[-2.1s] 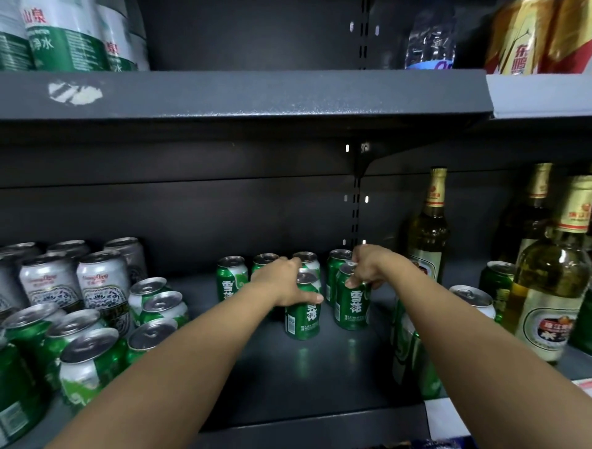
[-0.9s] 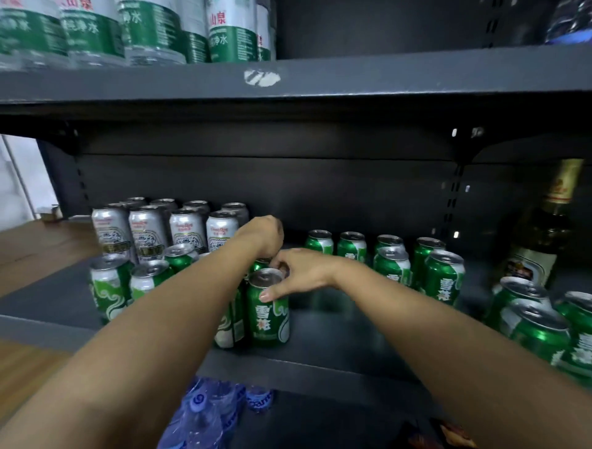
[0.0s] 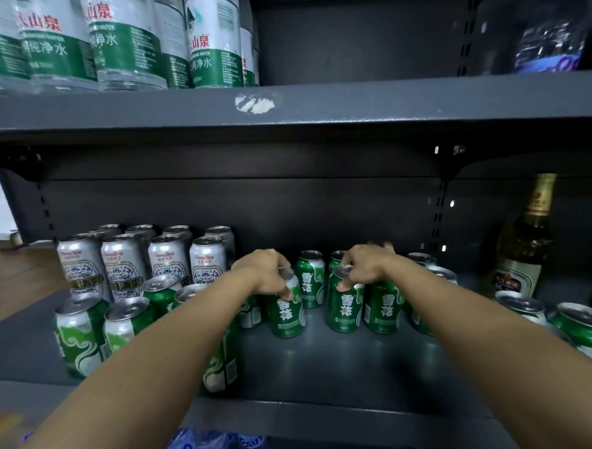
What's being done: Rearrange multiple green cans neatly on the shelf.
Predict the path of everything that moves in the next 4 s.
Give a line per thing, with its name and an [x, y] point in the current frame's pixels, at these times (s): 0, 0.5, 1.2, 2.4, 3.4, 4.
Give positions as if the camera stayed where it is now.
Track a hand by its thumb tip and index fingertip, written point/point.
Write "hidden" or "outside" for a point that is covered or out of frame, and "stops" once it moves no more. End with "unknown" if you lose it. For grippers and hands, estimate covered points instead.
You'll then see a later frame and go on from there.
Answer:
green beer can: [344, 300] [343, 301] [342, 280] stops
green beer can: [286, 305] [305, 301] [300, 287] stops
green beer can: [249, 311] [249, 311] [247, 302] [295, 341] [294, 349] [294, 349]
green beer can: [221, 361] [221, 361] [221, 361] [221, 361] [211, 350] [314, 351]
left hand: [293, 295]/[288, 275] [323, 293]/[308, 260] [270, 290]/[261, 252] [310, 297]/[277, 307] [172, 305]/[184, 297] [332, 381]/[310, 301]
right hand: [334, 285]/[341, 264] [332, 287]/[342, 263] [320, 261]/[323, 246] [290, 328]/[302, 294] [182, 342]/[224, 296] [336, 352]/[307, 301]

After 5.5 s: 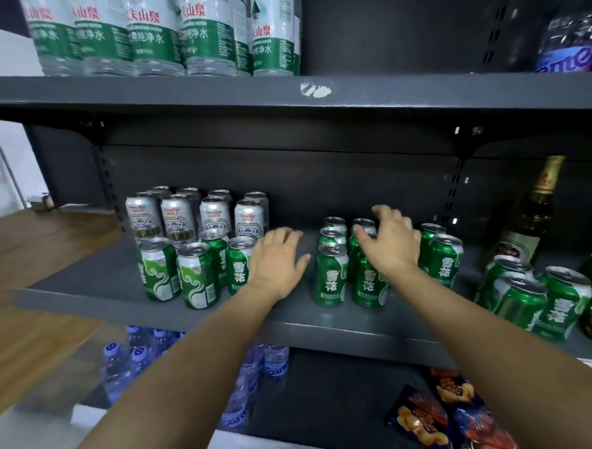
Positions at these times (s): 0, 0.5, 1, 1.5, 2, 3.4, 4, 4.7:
green beer can: [240, 264] [244, 272] [302, 270] [440, 279] [416, 280] [409, 292] stops
green beer can: [197, 275] [197, 275] [197, 275] [197, 275] [197, 275] [220, 263] [448, 260] [463, 281]
left hand: [309, 250]/[300, 225] [252, 261]/[244, 230] [319, 252]/[302, 226] [391, 258]/[380, 234] [368, 272]/[385, 242] [238, 245]/[212, 221] [467, 262]/[447, 230] [485, 279]/[457, 240]
right hand: [356, 222]/[375, 206] [301, 254]/[301, 241] [286, 277]/[317, 224] [426, 271]/[469, 245] [403, 279]/[426, 252] [252, 281]/[271, 242] [442, 262]/[466, 221] [494, 258]/[509, 259]

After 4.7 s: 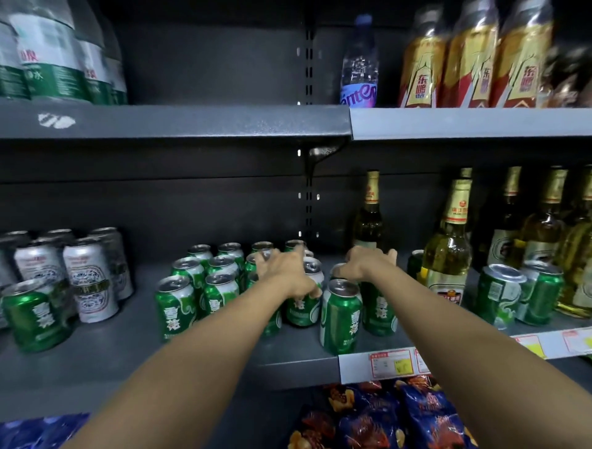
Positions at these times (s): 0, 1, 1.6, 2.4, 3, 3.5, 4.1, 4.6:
green beer can: [36, 315] [36, 315] [36, 315] [36, 315] [36, 315] [36, 315] [37, 306] [96, 240]
green beer can: [340, 317] [341, 319] [272, 236] [192, 221] [198, 224] [184, 225] stops
left hand: [320, 290]/[301, 256] [314, 293]/[297, 262] [171, 239]/[174, 242] [201, 239]/[190, 223] [204, 243]/[191, 230] [173, 242]/[162, 239] [68, 308]/[31, 298] [117, 241]/[98, 236]
right hand: [332, 267]/[349, 266] [321, 311]/[329, 275] [262, 229]/[279, 208] [184, 215]/[202, 202] [191, 221]/[211, 210] [188, 215]/[209, 197] [74, 277]/[72, 270] [99, 275]/[135, 221]

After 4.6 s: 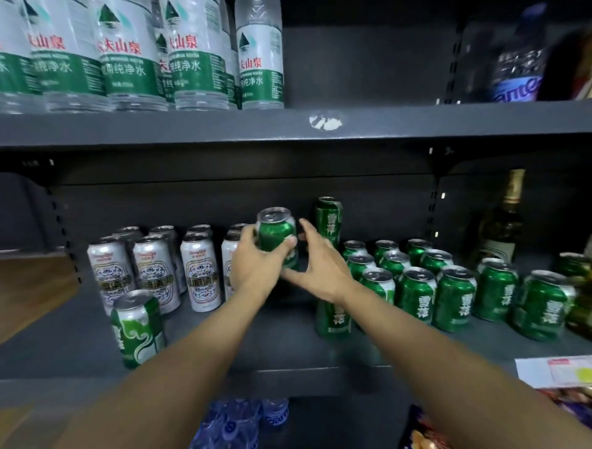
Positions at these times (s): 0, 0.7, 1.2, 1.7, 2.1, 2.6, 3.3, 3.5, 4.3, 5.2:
green beer can: [277, 236] [373, 219] [357, 220] stops
green beer can: [139, 329] [139, 329] [139, 329] [139, 329] [139, 329] [139, 329] [143, 325] [146, 325] [328, 226] [395, 218]
left hand: [298, 237]/[273, 232] [332, 232]/[304, 219] [337, 231]/[309, 221] [338, 234]/[304, 222] [339, 236]/[306, 227] [272, 261]/[252, 249] [101, 368]/[89, 341] [118, 360]/[110, 340] [338, 261]/[321, 238] [375, 252]/[383, 249]
right hand: [281, 269]/[301, 218] [359, 225]/[383, 214] [346, 227]/[362, 216] [342, 230]/[361, 220] [349, 233]/[375, 214] [298, 238]/[305, 215] [118, 348]/[165, 311] [120, 342]/[166, 313] [314, 243]/[335, 227] [385, 230]/[398, 217]

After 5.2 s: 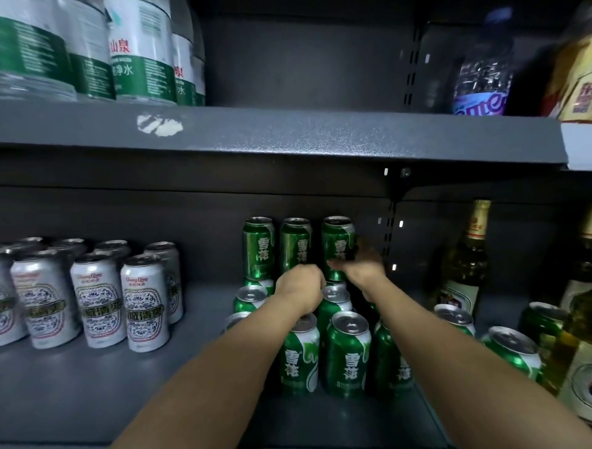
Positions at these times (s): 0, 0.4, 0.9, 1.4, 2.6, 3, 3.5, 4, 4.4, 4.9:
green beer can: [453, 320] [453, 320] [453, 320] [453, 320] [378, 248] stops
green beer can: [512, 351] [512, 351] [512, 351] [512, 351] [512, 351] [512, 351] [512, 351] [510, 381] [443, 276] [266, 253]
left hand: [313, 287]/[325, 282] [312, 287]/[327, 285] [312, 287]/[324, 275] [346, 279]/[357, 267] [354, 279]/[352, 269] [343, 292]/[355, 283] [354, 286]/[365, 277] [436, 314]/[448, 301] [458, 315]/[403, 255] [274, 277]/[258, 252]
right hand: [326, 261]/[347, 245] [318, 264]/[341, 248] [318, 264]/[344, 248] [402, 260]/[419, 267] [361, 257]/[380, 242] [363, 259]/[381, 243] [390, 257]/[411, 255] [476, 362]/[497, 321] [422, 255]/[456, 229] [252, 265]/[278, 254]

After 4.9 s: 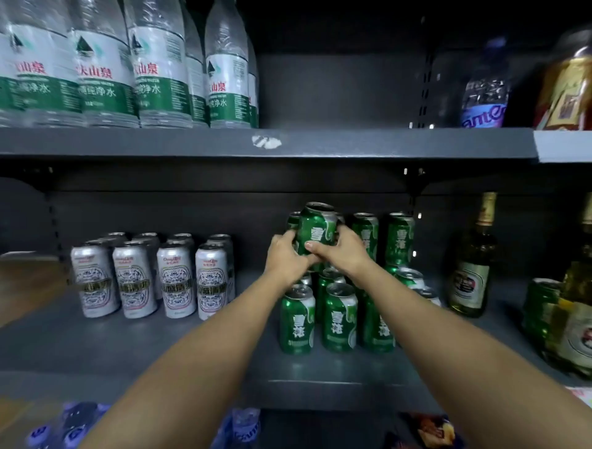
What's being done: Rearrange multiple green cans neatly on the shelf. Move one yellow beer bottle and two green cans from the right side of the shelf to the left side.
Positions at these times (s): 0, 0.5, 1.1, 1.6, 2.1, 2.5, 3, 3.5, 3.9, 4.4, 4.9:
green beer can: [316, 235] [300, 244] [300, 247] [303, 244] [303, 244] [303, 244] hidden hidden hidden hidden hidden
yellow beer bottle: [574, 310] [574, 310] [574, 310] [574, 310] [574, 310] outside outside outside outside outside outside
left hand: [322, 255]/[306, 237] [303, 266]/[299, 251] [304, 266]/[295, 253] [312, 243]/[304, 229] [504, 306]/[504, 288] [577, 330]/[534, 287] outside outside outside outside outside
right hand: [305, 245]/[323, 238] [289, 250]/[309, 246] [287, 253]/[306, 245] [402, 233]/[417, 230] outside [569, 286]/outside outside outside outside outside outside

